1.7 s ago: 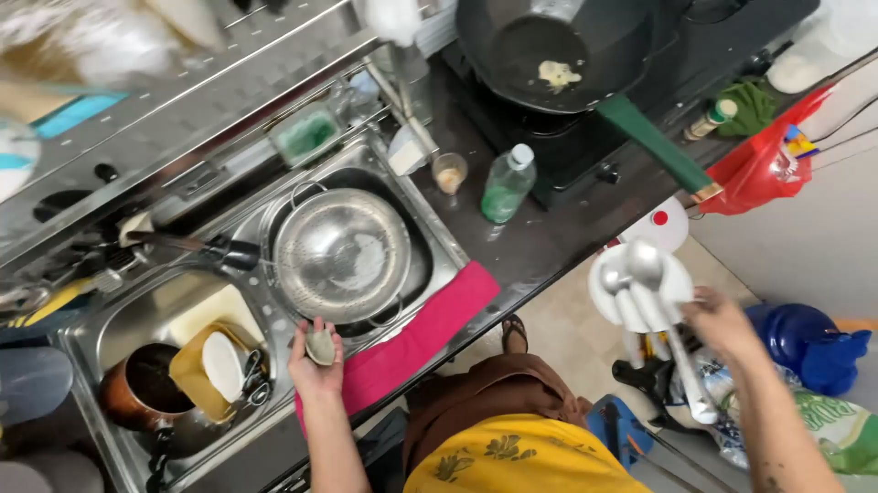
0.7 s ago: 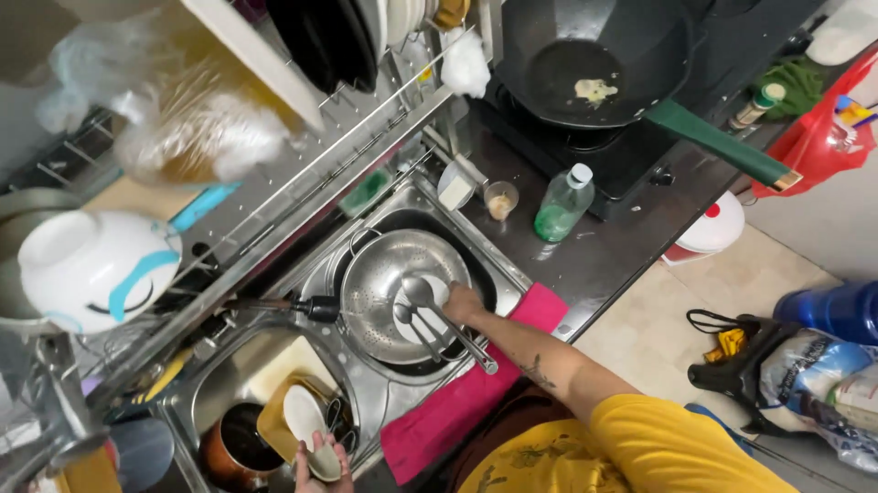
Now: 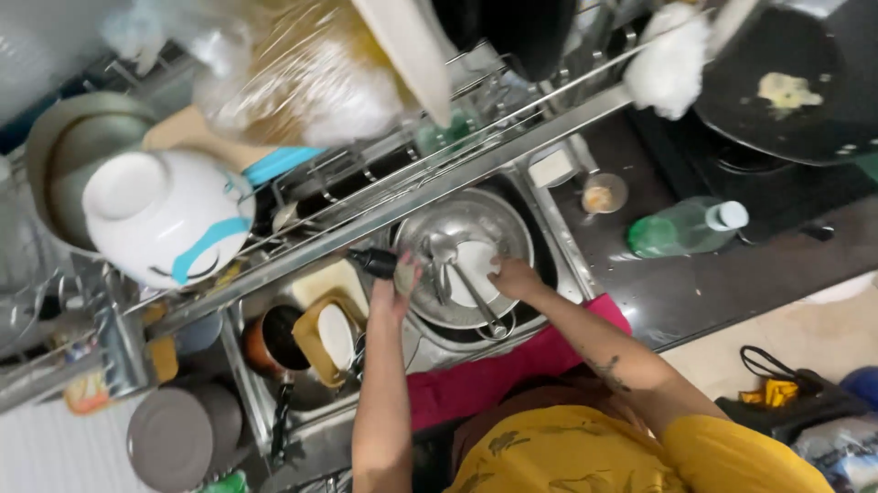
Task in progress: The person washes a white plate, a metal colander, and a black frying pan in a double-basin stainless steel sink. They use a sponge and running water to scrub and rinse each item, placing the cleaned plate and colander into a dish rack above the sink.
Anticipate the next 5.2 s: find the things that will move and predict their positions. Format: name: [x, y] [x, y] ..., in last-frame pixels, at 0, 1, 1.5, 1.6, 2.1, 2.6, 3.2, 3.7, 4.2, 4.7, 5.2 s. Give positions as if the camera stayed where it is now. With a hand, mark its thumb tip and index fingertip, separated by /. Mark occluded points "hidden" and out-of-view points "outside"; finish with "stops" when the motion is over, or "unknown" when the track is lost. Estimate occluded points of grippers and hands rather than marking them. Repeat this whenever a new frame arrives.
beige dish sponge: [406, 277] hidden hidden hidden hidden [443, 289] [499, 257] [483, 290] [479, 288] [474, 287] [444, 318]
large metal serving spoon: [468, 285] [458, 274] [410, 307] [405, 312] [410, 293] [445, 337] [449, 355] [465, 338] [436, 361] [461, 317] [420, 331]
left hand: [390, 257]/[397, 251] [474, 285]/[477, 287] [413, 309]/[424, 304] [405, 309]/[417, 305] [413, 306]/[430, 308] [450, 342]/[464, 356] [448, 369]/[463, 384] [463, 355]/[472, 373] [435, 370]/[435, 373] [458, 336]/[467, 359] [434, 330]/[420, 303]
right hand: [491, 272]/[493, 264] [467, 216]/[464, 211] [404, 135]/[394, 146] [405, 130]/[393, 143] [439, 188]/[439, 175] [447, 281]/[444, 278] [504, 252]/[500, 246] [474, 283]/[478, 292] [470, 346]/[470, 345] [464, 278]/[445, 280] [422, 315]/[434, 326]

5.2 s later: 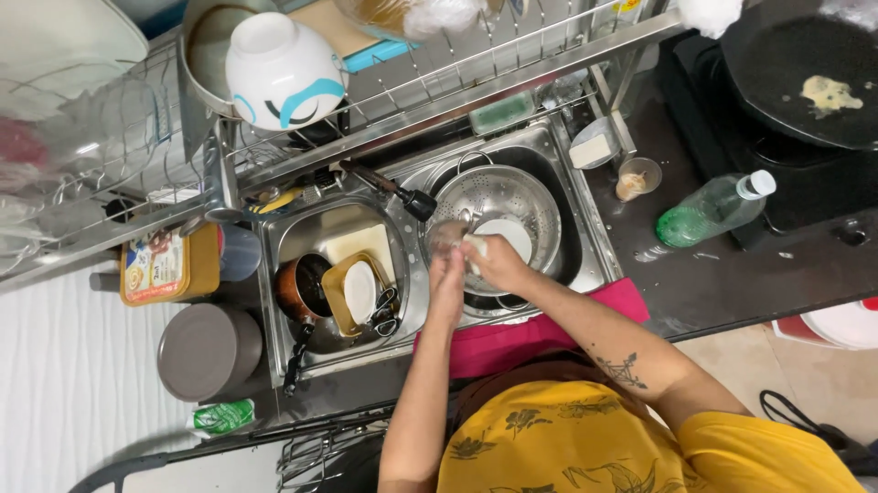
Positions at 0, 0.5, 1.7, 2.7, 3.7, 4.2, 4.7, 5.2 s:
beige dish sponge: [475, 251] [454, 269] hidden [494, 252] hidden hidden hidden hidden
small white plate: [505, 241] [505, 241] [505, 241] [505, 241] [492, 251] [465, 236] [447, 210] [456, 234]
large metal serving spoon: [454, 246] [460, 275] [463, 266] [473, 281] [352, 330] [362, 310] stops
left hand: [466, 250]/[456, 231] [414, 238]/[439, 239] [471, 261]/[465, 242] [463, 302]/[467, 306] [356, 352]/[348, 342] [420, 253]/[408, 255] [432, 219]/[429, 211] [430, 238]/[439, 238]
right hand: [455, 243]/[463, 259] [437, 272]/[442, 263] [501, 197]/[479, 217] [493, 210]/[483, 231] [515, 237]/[526, 239] [487, 224]/[496, 223] [490, 95]/[505, 96] [482, 159]/[476, 156]

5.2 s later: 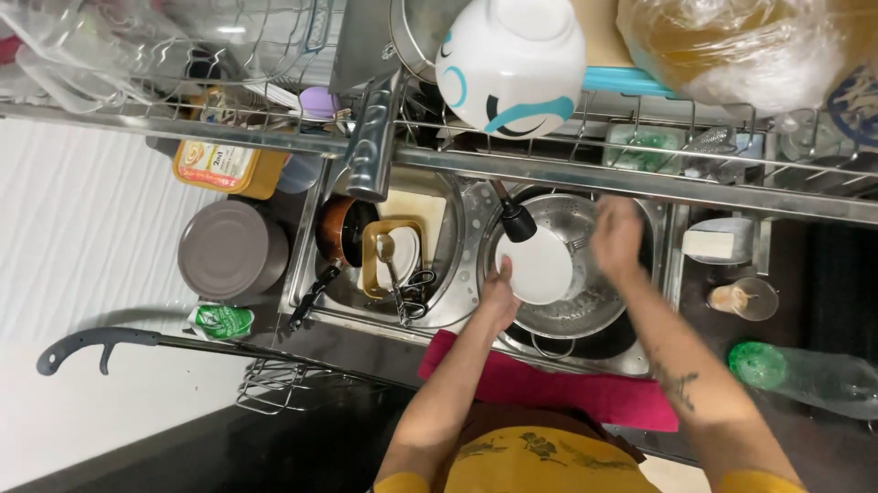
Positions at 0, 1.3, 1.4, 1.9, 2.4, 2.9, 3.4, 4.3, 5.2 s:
small white plate: [535, 266] [556, 320] [559, 315] [535, 319] [532, 310] [512, 349] [495, 321] [383, 268] [392, 257]
pair of small metal spoons: [541, 259] [541, 259] [541, 259] [541, 259] [541, 259] [541, 259] [541, 259] [529, 262] [512, 266]
left hand: [507, 257]/[511, 257] [561, 318]/[574, 319] [543, 309]/[571, 317] [496, 303]/[512, 298] [496, 307]/[505, 300] [469, 285]/[500, 276] [465, 295]/[474, 307] [394, 273]/[397, 272] [525, 247]/[536, 255]
right hand: [604, 205]/[598, 197] [585, 281]/[571, 272] [590, 275]/[576, 277] [507, 334]/[492, 310] [551, 303]/[544, 295] [481, 336]/[481, 291] [516, 293]/[511, 297] [528, 272]/[539, 264] [520, 281]/[527, 254]

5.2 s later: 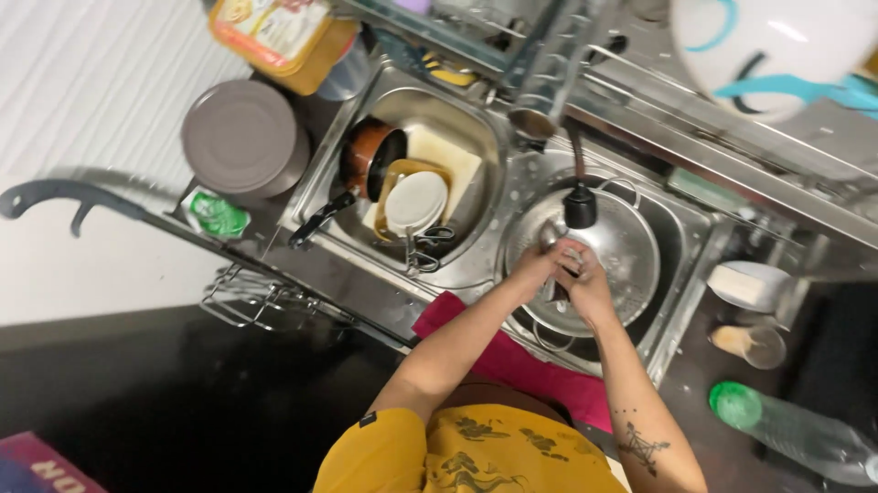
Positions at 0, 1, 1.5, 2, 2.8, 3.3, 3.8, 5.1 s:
beige dish sponge: hidden [630, 298] [662, 344] [644, 346] [617, 377] [601, 396] [677, 356] [657, 348]
pair of small metal spoons: [551, 253] [577, 293] [587, 298] [576, 301] [588, 297] [584, 302] [605, 334] [412, 212]
left hand: [572, 238]/[576, 250] [577, 305]/[571, 305] [584, 313]/[576, 326] [565, 305]/[567, 323] [573, 306]/[579, 324] [585, 301]/[597, 315] [595, 336]/[572, 358] [413, 226]/[415, 217]
right hand: [554, 271]/[568, 245] [588, 274]/[587, 279] [606, 287]/[598, 287] [595, 285]/[578, 293] [557, 329]/[545, 326] [552, 356]/[543, 356] [626, 315]/[626, 285] [617, 334]/[616, 330]

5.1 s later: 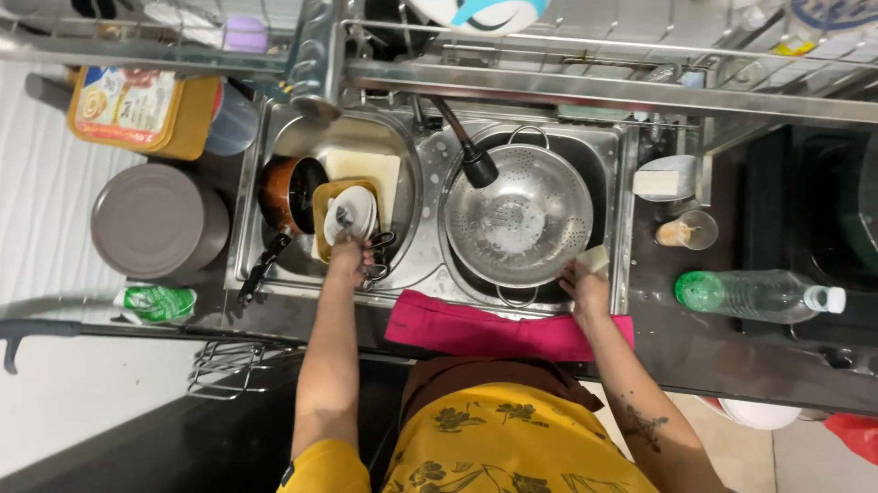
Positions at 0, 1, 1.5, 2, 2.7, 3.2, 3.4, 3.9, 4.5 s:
beige dish sponge: [591, 260] [583, 269] [608, 252] [471, 264] [553, 256] stops
metal colander: [519, 216] [530, 213] [511, 211] [517, 243] [501, 236] [517, 248] [541, 250] [581, 235] [597, 230]
left hand: [354, 239]/[353, 230] [457, 245]/[441, 236] [468, 258]/[455, 242] [471, 292]/[457, 270] [458, 292]/[448, 278] [469, 298]/[460, 280] [484, 294]/[476, 276] [502, 269]/[487, 256] [504, 260]/[493, 236]
right hand: [573, 265]/[573, 262] [558, 265]/[565, 265] [584, 246]/[587, 247] [458, 272]/[467, 236] [523, 290]/[515, 280] [530, 300]/[511, 283] [558, 320]/[536, 298] [581, 310]/[563, 273] [583, 285]/[562, 250]

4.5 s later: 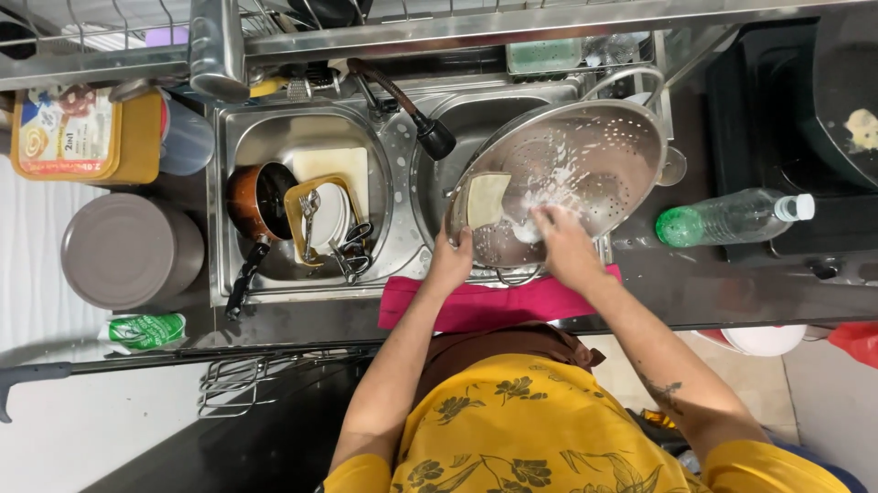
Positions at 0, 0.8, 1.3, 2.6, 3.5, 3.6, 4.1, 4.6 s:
metal colander: [556, 185] [561, 180] [550, 176] [523, 197] [515, 196] [516, 196] [528, 202] [528, 178]
left hand: [471, 232]/[457, 210] [466, 221]/[454, 188] [472, 230]/[456, 198] [474, 232]/[454, 215] [467, 234]/[454, 218] [467, 234]/[453, 216] [468, 227]/[455, 210] [465, 213]/[455, 169]
right hand: [557, 244]/[530, 212] [566, 242]/[542, 205] [535, 265]/[526, 242] [645, 164]/[646, 161] [678, 159]/[667, 151] [674, 154]/[665, 147] [479, 266]/[469, 249] [520, 218]/[511, 189]

